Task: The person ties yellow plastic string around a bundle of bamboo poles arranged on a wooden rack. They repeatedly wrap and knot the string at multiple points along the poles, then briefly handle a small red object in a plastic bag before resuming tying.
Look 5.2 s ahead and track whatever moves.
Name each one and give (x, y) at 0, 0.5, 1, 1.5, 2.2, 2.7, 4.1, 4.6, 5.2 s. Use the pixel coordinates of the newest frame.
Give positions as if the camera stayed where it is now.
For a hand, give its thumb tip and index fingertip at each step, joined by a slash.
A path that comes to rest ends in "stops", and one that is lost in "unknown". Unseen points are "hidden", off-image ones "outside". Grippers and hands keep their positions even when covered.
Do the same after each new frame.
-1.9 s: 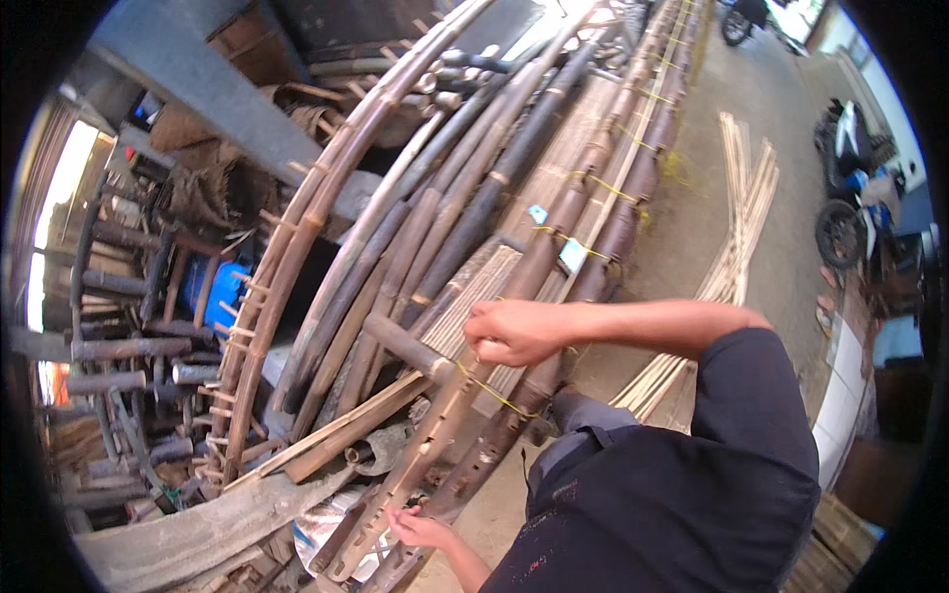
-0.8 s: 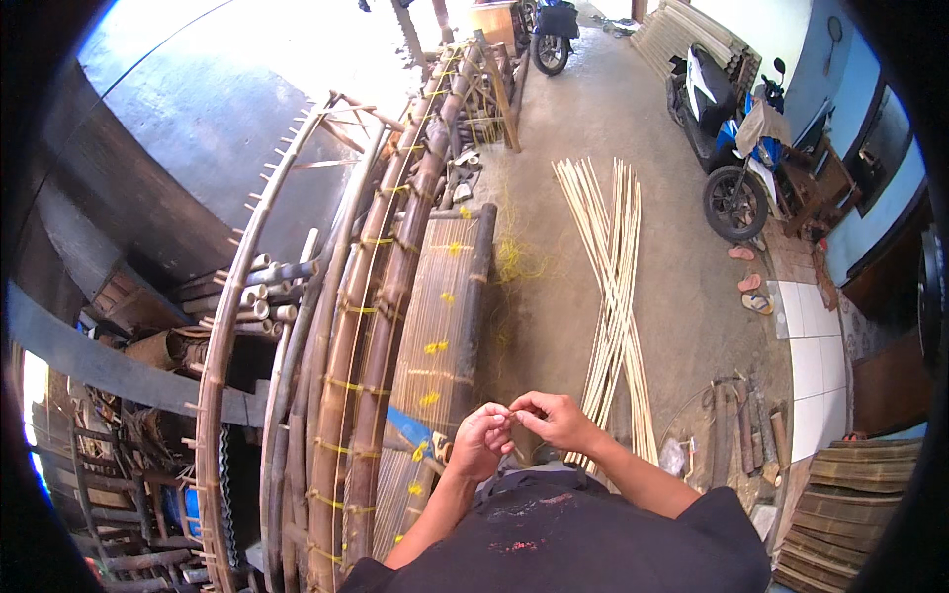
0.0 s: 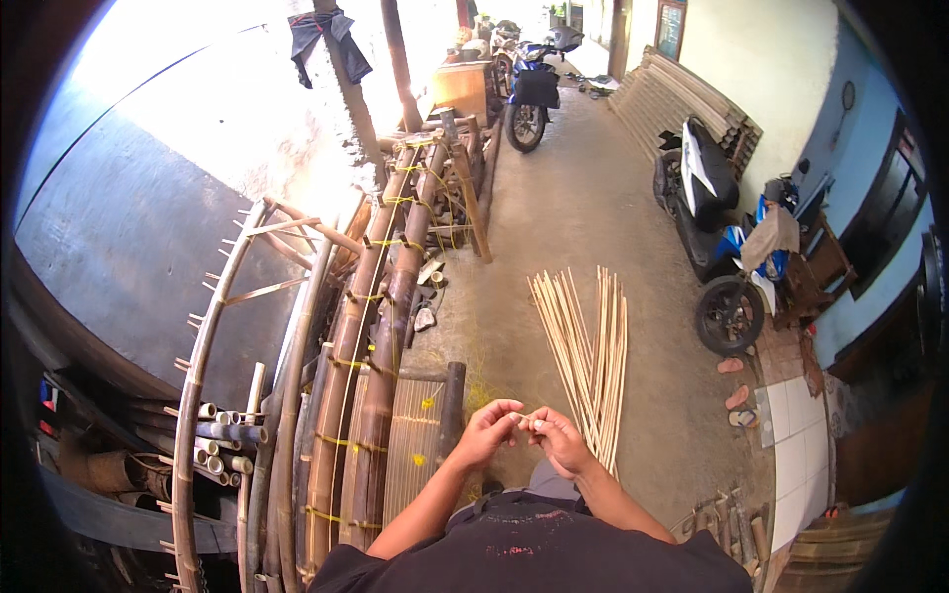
yellow plastic string: hidden (370, 296) (370, 296) (370, 296) (370, 296) (422, 364) (426, 291) (479, 266) (490, 286)
small rubber bands: (523, 423) (494, 243) (424, 166) (433, 180) hidden hidden hidden hidden hidden
left hand: (515, 415)/(520, 410) (477, 299)/(476, 291) (465, 264)/(462, 261) (463, 280)/(458, 284) (511, 306)/(503, 316) (443, 305)/(435, 308) (431, 302)/(430, 301) (475, 245)/(482, 248) (482, 252)/(488, 261)
right hand: (537, 424)/(529, 424) (507, 247)/(494, 245) (425, 168)/(423, 165) (432, 181)/(436, 175) (383, 341)/(389, 357) (404, 357)/(408, 368) (472, 280)/(476, 283) (527, 254)/(534, 260) (516, 267)/(525, 267)

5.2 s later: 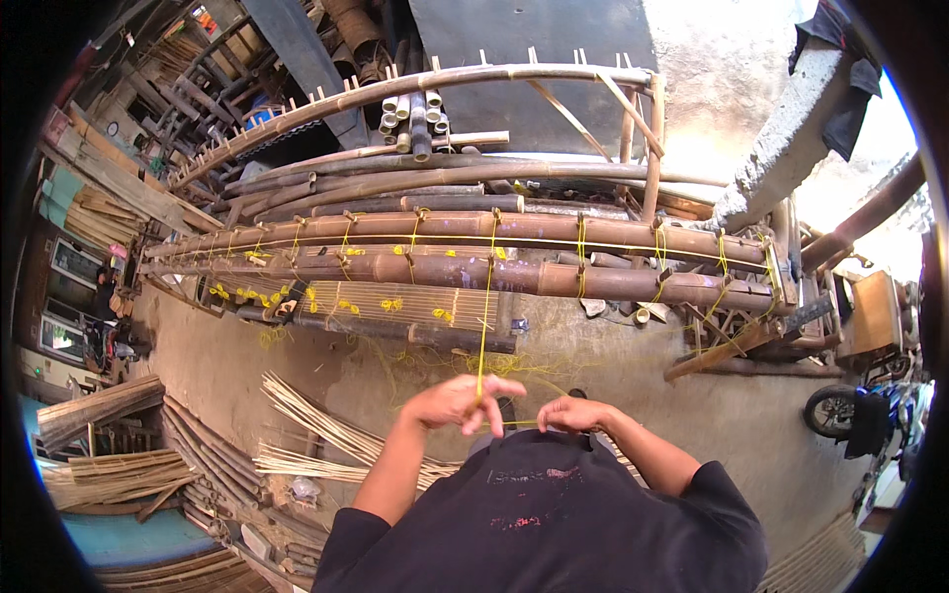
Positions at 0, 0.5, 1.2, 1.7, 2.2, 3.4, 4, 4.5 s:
yellow plastic string: (480, 388) (510, 394) (511, 402) (490, 388) (499, 401) (477, 418) (458, 382) (487, 346)
left hand: (499, 381)/(521, 388) (531, 397)/(543, 388) (523, 388)/(550, 385) (505, 378)/(510, 358) (519, 396)/(533, 385) (491, 417)/(486, 446) (458, 398)/(468, 406) (481, 355)/(499, 345)
right hand: (547, 422)/(546, 433) (554, 401)/(548, 411) (546, 389)/(545, 401) (542, 406)/(539, 421) (545, 373)/(542, 389) (498, 428)/(489, 426) (472, 375)/(474, 371) (500, 360)/(499, 362)

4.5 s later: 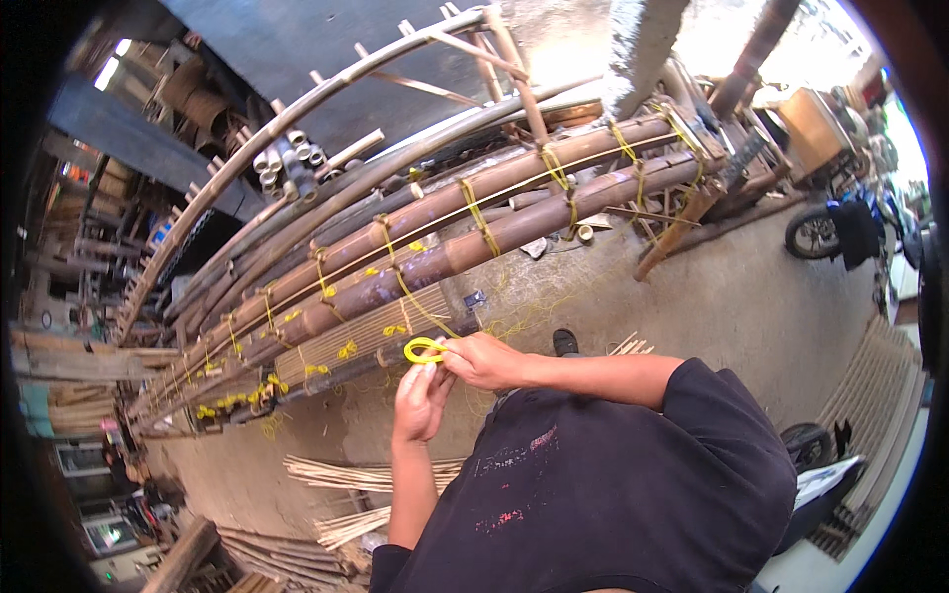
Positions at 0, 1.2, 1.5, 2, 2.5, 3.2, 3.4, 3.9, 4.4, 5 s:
yellow plastic string: (424, 351) (451, 325) (452, 327) (454, 325) (456, 322) (481, 315) (474, 306) (537, 342) (480, 311) (472, 334)
left hand: (426, 361)/(440, 342) (479, 310)/(492, 311) (478, 313)/(491, 315) unknown
right hand: (445, 358)/(447, 359) (645, 168)/(646, 169) (641, 162)/(640, 164) (644, 179)/(645, 176) (631, 190)/(633, 190) (465, 319)/(444, 290) (466, 317)/(458, 298) (471, 279)/(461, 324) (480, 279)/(466, 315) (465, 312)/(472, 307)

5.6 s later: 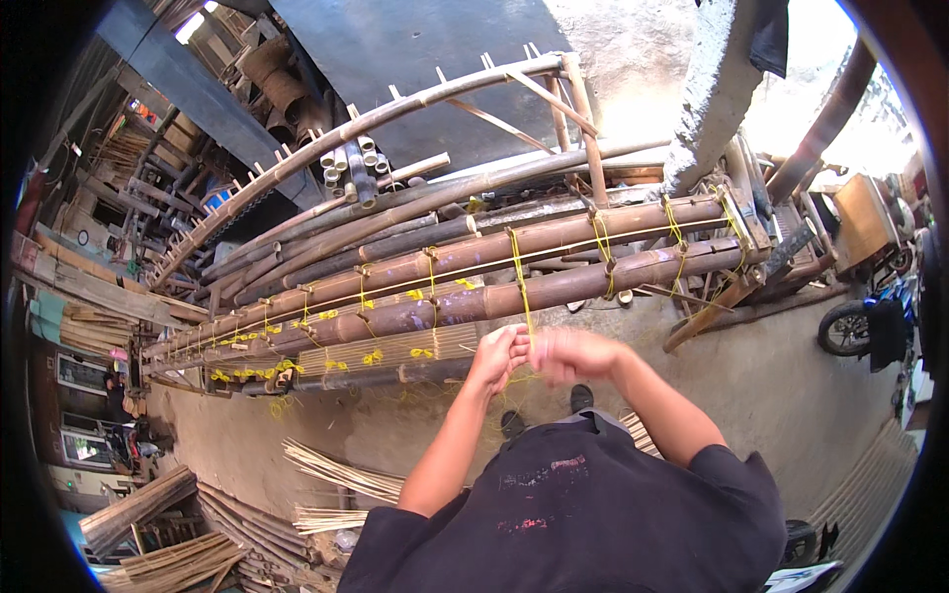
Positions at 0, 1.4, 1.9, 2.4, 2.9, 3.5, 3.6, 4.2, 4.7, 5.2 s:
yellow plastic string: (528, 329) (554, 359) (548, 351) (539, 350) (512, 339) (534, 371) (528, 372) (526, 374) (523, 303) (550, 308)
left hand: (514, 326)/(527, 327) (574, 346)/(595, 352) (554, 324)/(577, 321) (554, 336)/(554, 327) (510, 303)/(557, 298) (545, 357)/(553, 386) (554, 356)/(559, 379) (526, 352)/(532, 364) (531, 314)/(544, 302) (548, 304)/(557, 310)
right hand: (538, 344)/(538, 365) (597, 357)/(594, 369) (595, 402)/(597, 412) (592, 354)/(590, 370) (575, 359)/(575, 371) (553, 367)/(547, 358) (550, 365)/(545, 362) (545, 353)/(528, 347) (535, 324)/(528, 332) (690, 257)/(695, 257)

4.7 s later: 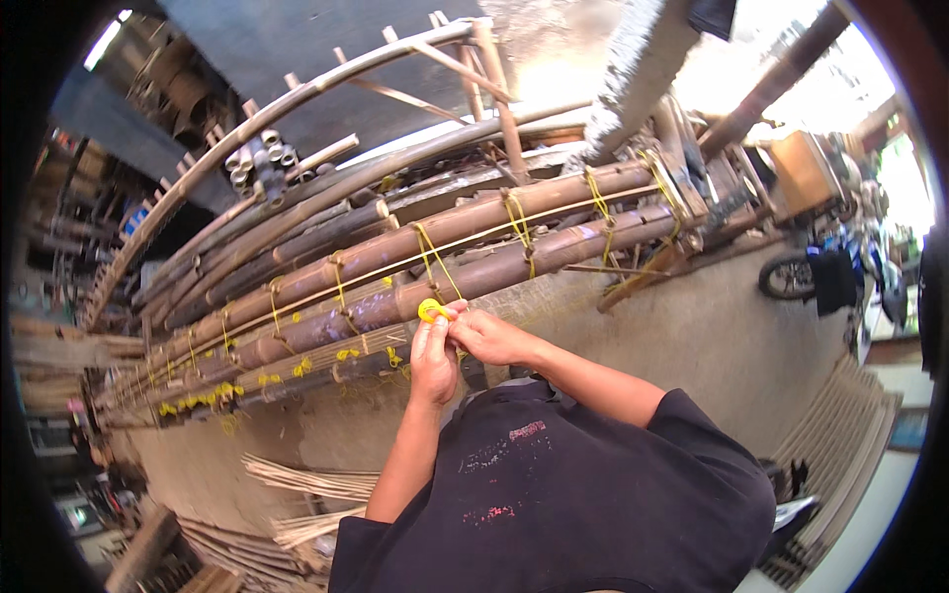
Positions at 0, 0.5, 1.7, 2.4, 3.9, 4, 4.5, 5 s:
yellow plastic string: (432, 311) (460, 313) (469, 307) (498, 287) (426, 134) (420, 151) (413, 177) (406, 203)
yellow plastic string: hidden hidden hidden hidden (433, 278) (433, 278) (496, 433) (505, 447)
left hand: (441, 322)/(454, 306) (459, 308)/(470, 312) (492, 310)/(495, 310) (486, 308)/(490, 319) (385, 173)/(368, 169) (368, 210)/(360, 202) (517, 433)/(521, 445) (520, 420)/(531, 402)
right hand: (448, 331)/(443, 338) (614, 227)/(619, 226) (483, 296)/(473, 260) (508, 264)/(487, 310) (463, 314)/(472, 305) (447, 332)/(457, 321) (524, 414)/(525, 415) (558, 468)/(564, 478)

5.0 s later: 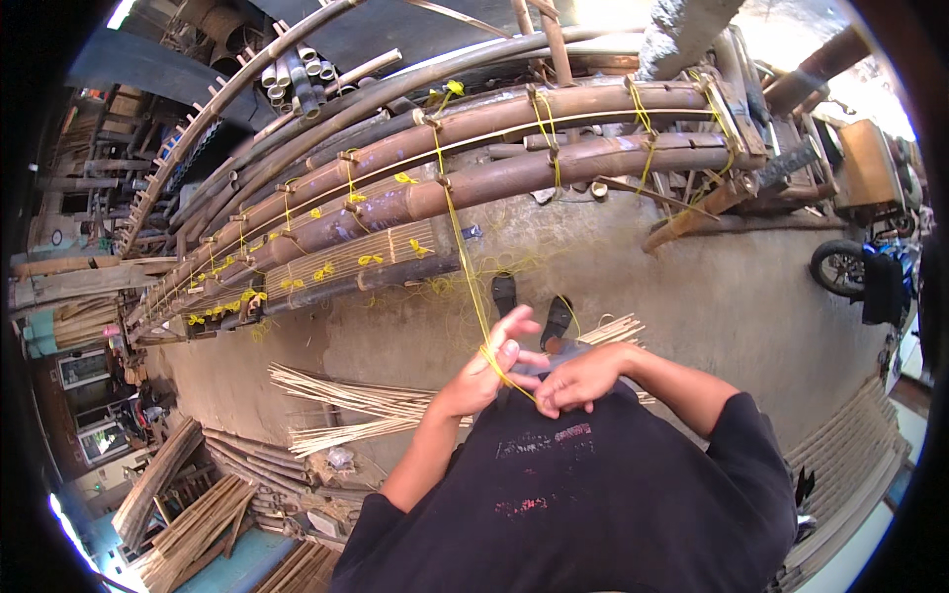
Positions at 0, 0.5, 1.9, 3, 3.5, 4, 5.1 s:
yellow plastic string: (500, 371) (494, 357) (508, 352) (451, 333) (433, 339) (455, 251) (525, 262)
left hand: (518, 342)/(538, 325) (515, 341)/(538, 329) (523, 341)/(517, 300) (431, 321)/(457, 328) (425, 317)/(438, 324) (460, 251)/(475, 247) (523, 273)/(529, 272)
right hand: (554, 407)/(560, 420) (557, 381)/(556, 391) (576, 340)/(574, 355) (466, 316)/(461, 320) (448, 327)/(444, 313) (512, 234)/(511, 238) (532, 221)/(528, 194)

